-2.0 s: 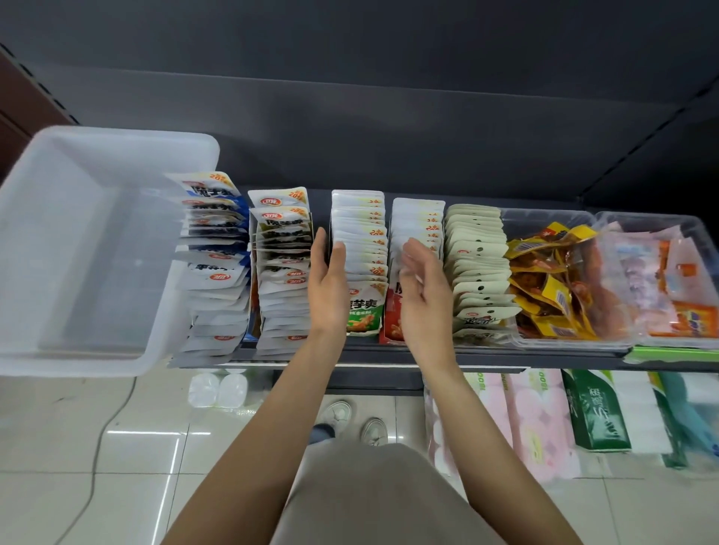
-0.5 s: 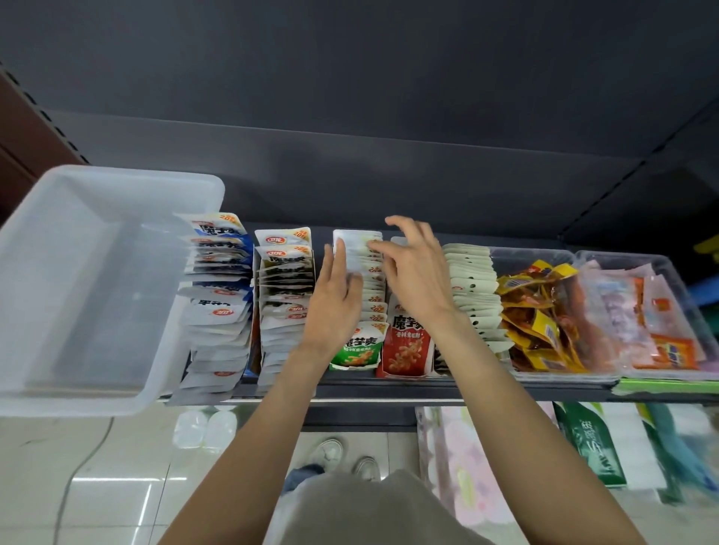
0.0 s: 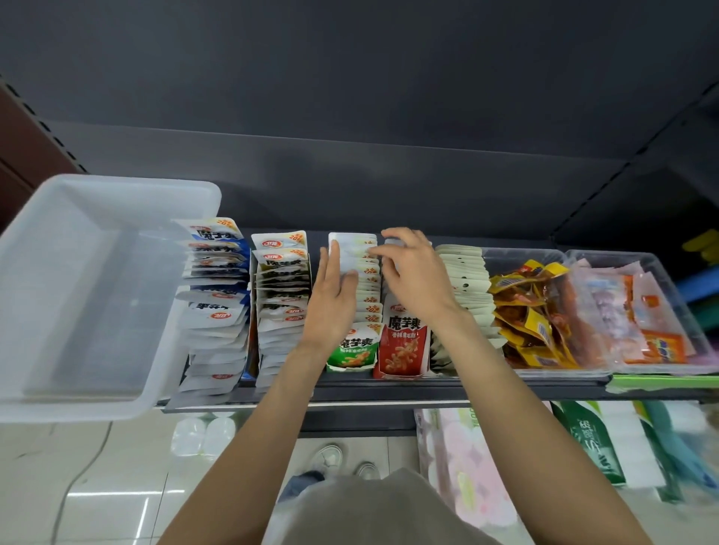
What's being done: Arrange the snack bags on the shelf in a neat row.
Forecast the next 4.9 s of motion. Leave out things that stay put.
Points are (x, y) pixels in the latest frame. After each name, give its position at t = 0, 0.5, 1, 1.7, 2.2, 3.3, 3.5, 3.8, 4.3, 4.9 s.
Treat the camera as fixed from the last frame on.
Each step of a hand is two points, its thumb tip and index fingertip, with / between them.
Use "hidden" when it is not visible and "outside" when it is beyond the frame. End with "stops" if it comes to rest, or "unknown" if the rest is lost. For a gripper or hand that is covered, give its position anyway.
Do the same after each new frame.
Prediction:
left hand: (353, 266)/(333, 233) (373, 310)/(330, 269) (372, 315)/(337, 276) (262, 318)/(258, 296) (261, 306)/(245, 285) (245, 290)/(256, 289) (268, 290)/(264, 276) (262, 350)/(273, 297) (257, 305)/(272, 304) (266, 302)/(265, 292)
right hand: (388, 255)/(372, 245) (367, 254)/(355, 219) (371, 257)/(357, 224) (338, 272)/(321, 244) (289, 279)/(268, 225) (280, 258)/(274, 234) (273, 293)/(279, 236) (274, 278)/(278, 237) (272, 286)/(277, 239) (244, 383)/(263, 323)

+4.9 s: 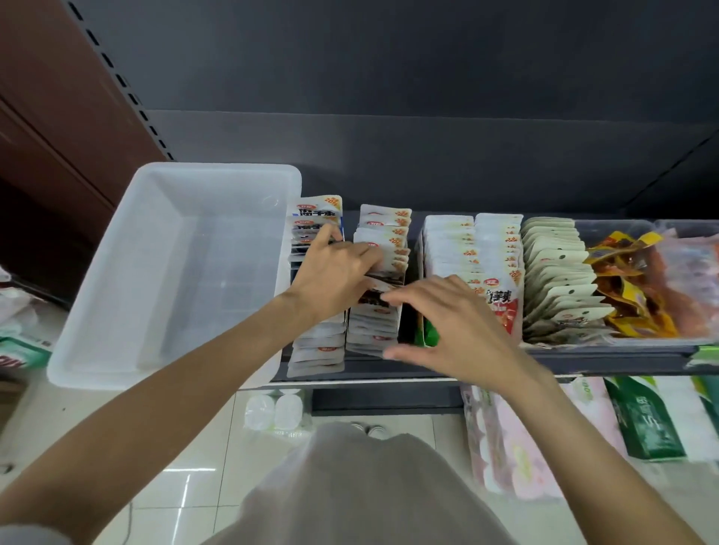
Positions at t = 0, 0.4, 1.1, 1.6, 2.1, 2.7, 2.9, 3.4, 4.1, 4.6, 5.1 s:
box of brown-and-white snack bags: (379, 278) (382, 270) (389, 288) (387, 284) (386, 281) (382, 280) (384, 280) (386, 279) (384, 278) (384, 286) (382, 284)
left hand: (365, 278)/(366, 268) (368, 275)/(374, 266) (360, 303)/(382, 306) (366, 314)/(371, 311) (375, 296)/(384, 294) (372, 306)/(374, 273) (376, 322)/(368, 283) (384, 300)/(364, 281) (384, 293)/(360, 264) (376, 305)/(358, 278) (368, 309)/(355, 279)
right hand: (382, 349)/(385, 294) (394, 336)/(383, 313) (404, 304)/(372, 302) (399, 323)/(389, 293) (407, 327)/(399, 309) (393, 318)/(413, 266) (392, 321)/(418, 271) (377, 330)/(408, 278) (379, 308)/(401, 264) (397, 301)/(385, 250) (402, 302)/(387, 280)

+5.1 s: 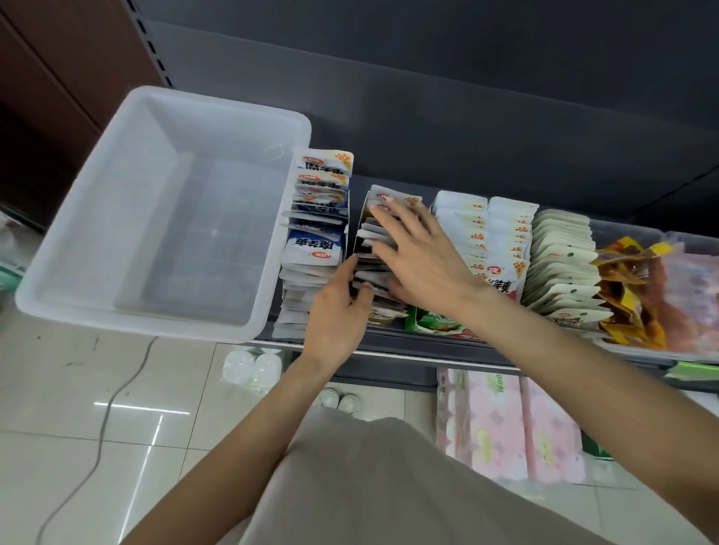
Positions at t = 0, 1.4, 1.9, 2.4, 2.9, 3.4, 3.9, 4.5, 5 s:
box of brown-and-white snack bags: (382, 256) (384, 259) (387, 258) (389, 254) (391, 254) (390, 254) (391, 253) (390, 249) (398, 252)
left hand: (366, 280)/(356, 247) (371, 272)/(375, 272) (371, 250)/(369, 248) (386, 236)/(380, 201) (406, 222)/(373, 174) (407, 225)/(375, 172) (411, 231)/(377, 176) (386, 204)/(372, 178) (403, 204)/(384, 175)
right hand: (401, 277)/(388, 253) (389, 249)/(392, 220) (388, 245)/(384, 239) (420, 213)/(423, 179) (394, 190)/(399, 186) (387, 198)/(393, 189) (387, 202)/(409, 206) (414, 194)/(427, 177) (422, 190)/(430, 174)

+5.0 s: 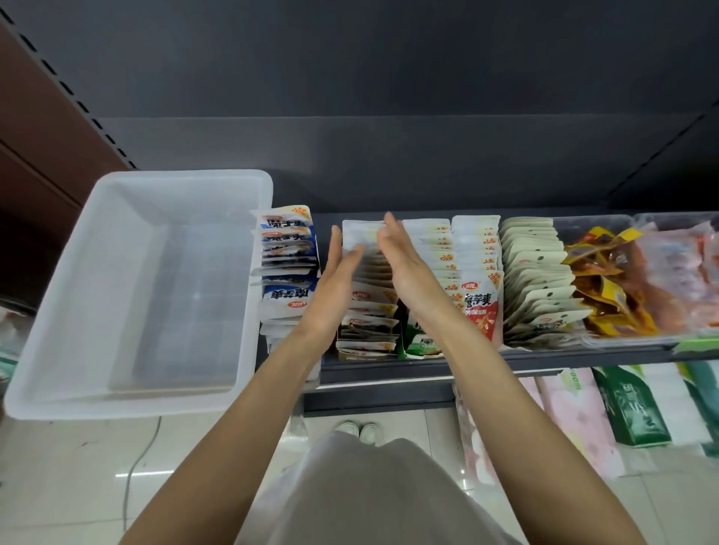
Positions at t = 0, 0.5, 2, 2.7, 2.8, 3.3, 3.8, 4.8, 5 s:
left hand: (362, 245)/(341, 218) (354, 348)/(347, 292) (345, 271)/(333, 250) (347, 251)/(337, 233) (347, 254)/(337, 230) (342, 253)/(332, 235) (338, 258)/(335, 242) (389, 298)/(334, 252) (385, 291)/(332, 250)
right hand: (377, 229)/(386, 209) (381, 333)/(385, 290) (358, 280)/(387, 243) (351, 263)/(377, 229) (353, 260)/(377, 225) (350, 264)/(364, 222) (369, 274)/(383, 231) (377, 233)/(369, 243) (368, 233)/(377, 246)

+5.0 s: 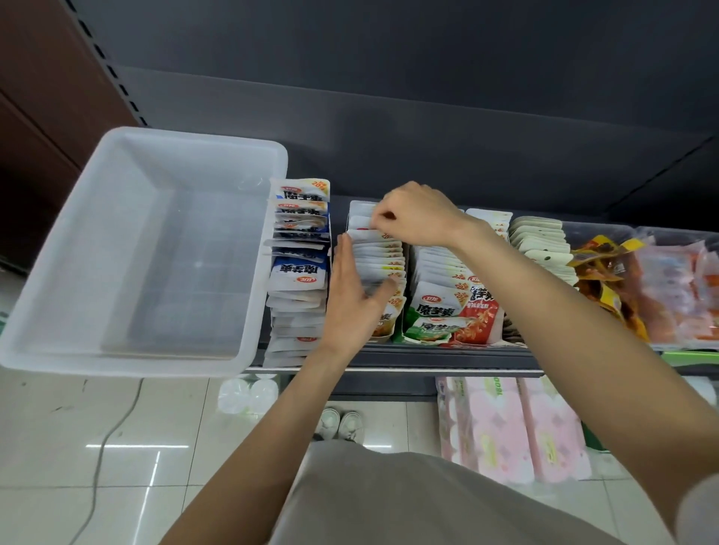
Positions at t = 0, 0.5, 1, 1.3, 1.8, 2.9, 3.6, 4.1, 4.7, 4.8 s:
left hand: (397, 275)/(347, 229) (386, 264)/(347, 222) (373, 245)/(350, 207) (369, 234)/(350, 208) (361, 226)/(345, 202) (367, 266)/(353, 233) (375, 248)/(365, 210) (272, 265)/(278, 247) (282, 234)/(278, 235) (285, 226)/(283, 226)
right hand: (384, 216)/(390, 230) (388, 204)/(387, 218) (385, 238)/(380, 208) (379, 238)/(383, 203) (372, 224)/(389, 195) (364, 283)/(397, 233) (384, 263)/(382, 215) (380, 266)/(357, 259) (310, 190)/(293, 186) (313, 184)/(296, 184)

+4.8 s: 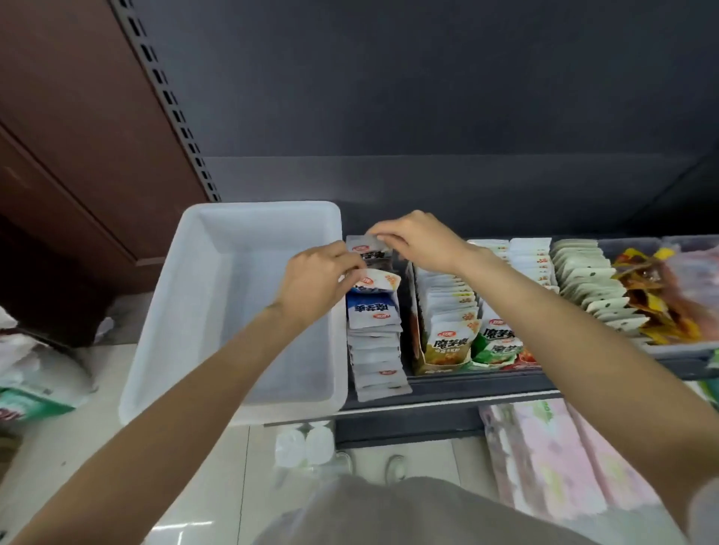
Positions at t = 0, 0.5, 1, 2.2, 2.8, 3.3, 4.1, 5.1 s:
left hand: (362, 272)/(358, 272) (358, 276)/(356, 264) (365, 341)/(372, 302) (369, 269)/(367, 256) (366, 270)/(369, 260) (344, 305)/(344, 289) (363, 297)/(358, 297) (363, 301)/(361, 303)
right hand: (382, 233)/(365, 235) (383, 264)/(361, 238) (373, 265)/(366, 240) (389, 415)/(361, 347) (384, 320)/(355, 311) (389, 305)/(374, 290) (404, 336)/(385, 291) (393, 390)/(391, 357)

